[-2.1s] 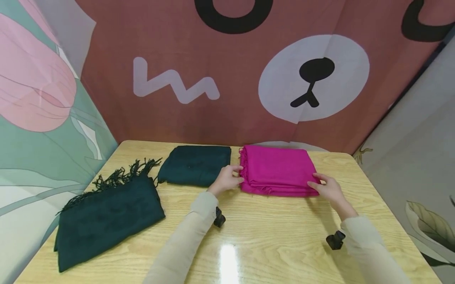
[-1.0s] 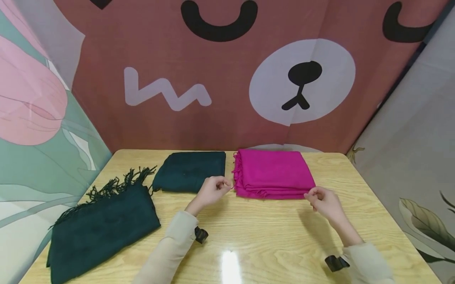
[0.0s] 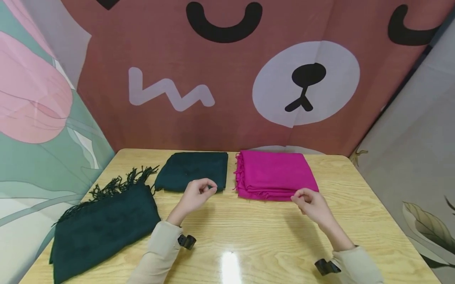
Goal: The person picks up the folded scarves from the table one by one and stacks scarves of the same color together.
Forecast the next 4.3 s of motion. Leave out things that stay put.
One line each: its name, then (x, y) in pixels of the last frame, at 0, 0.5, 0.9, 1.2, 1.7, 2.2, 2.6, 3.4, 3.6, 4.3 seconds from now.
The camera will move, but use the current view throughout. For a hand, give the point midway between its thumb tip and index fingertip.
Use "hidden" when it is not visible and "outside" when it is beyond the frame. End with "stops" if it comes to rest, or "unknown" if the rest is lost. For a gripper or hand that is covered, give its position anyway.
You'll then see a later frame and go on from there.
left hand: (219, 189) (210, 191) (199, 191) (193, 192) (185, 187) (178, 180) (172, 173) (164, 164) (163, 164) (167, 167)
right hand: (295, 199) (283, 197) (275, 195) (268, 193) (255, 191) (242, 187) (237, 182) (227, 176) (225, 176) (220, 172)

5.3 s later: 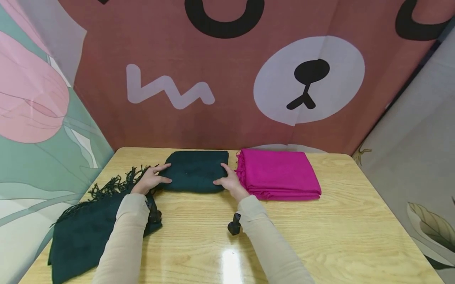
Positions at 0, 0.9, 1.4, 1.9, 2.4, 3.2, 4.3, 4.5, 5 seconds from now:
folded dark green scarf: (194, 171) (194, 173) (194, 175) (194, 176) (194, 178) (194, 180) (194, 185) stops
right hand: (219, 172) (218, 176) (219, 175) (218, 176) (219, 176) (219, 178) (220, 181) (220, 182) (220, 185)

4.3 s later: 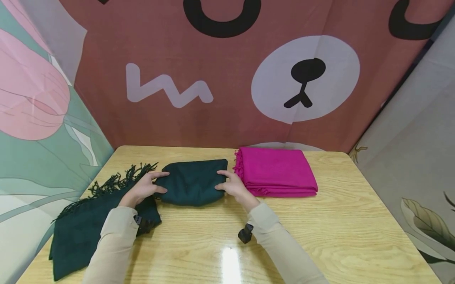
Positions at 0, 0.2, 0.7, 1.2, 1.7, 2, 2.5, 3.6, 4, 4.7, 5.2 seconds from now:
folded dark green scarf: (193, 182) (193, 183) (193, 185) (194, 188) (194, 190) (194, 192) (196, 194) (199, 200) (199, 202) stops
left hand: (170, 182) (170, 183) (170, 186) (170, 189) (170, 192) (171, 193) (172, 196) (176, 203) (176, 206) (176, 208) (177, 198)
right hand: (218, 179) (218, 180) (218, 182) (218, 186) (219, 187) (220, 189) (221, 192) (226, 198) (227, 202) (229, 202) (226, 195)

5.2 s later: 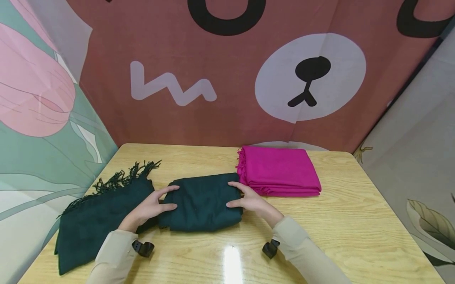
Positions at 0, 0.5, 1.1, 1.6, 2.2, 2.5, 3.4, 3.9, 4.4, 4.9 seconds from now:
folded dark green scarf: (202, 202) (202, 201) (202, 202) (203, 205) (204, 210) (204, 213) (207, 218) (210, 220) (213, 221) (217, 222)
left hand: (180, 196) (181, 193) (182, 196) (182, 199) (182, 204) (182, 206) (184, 211) (187, 213) (191, 214) (194, 216)
right hand: (229, 194) (228, 190) (230, 193) (230, 197) (230, 203) (231, 206) (234, 211) (239, 213) (244, 215) (248, 215)

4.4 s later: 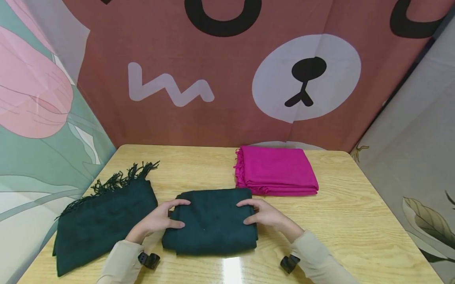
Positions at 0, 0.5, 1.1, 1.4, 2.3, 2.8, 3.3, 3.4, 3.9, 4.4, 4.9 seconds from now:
folded dark green scarf: (212, 221) (215, 222) (219, 223) (221, 224) stops
left hand: (190, 214) (193, 216) (196, 217) (198, 217) (200, 219) (192, 215) (180, 212) (178, 212) (171, 209) (160, 206) (147, 204)
right hand: (242, 215) (246, 215) (249, 214) (251, 215) (255, 218) (260, 211) (263, 201) (262, 199) (241, 197) (220, 191) (200, 186)

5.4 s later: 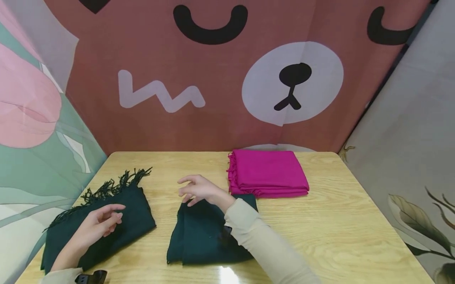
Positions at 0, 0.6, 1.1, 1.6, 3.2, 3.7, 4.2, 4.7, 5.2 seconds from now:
left hand: (124, 210) (110, 212) (100, 215) (87, 219) unknown
right hand: (179, 187) (155, 191) (151, 191) (152, 192) (144, 202) (142, 204) (138, 205) (136, 209) (137, 211)

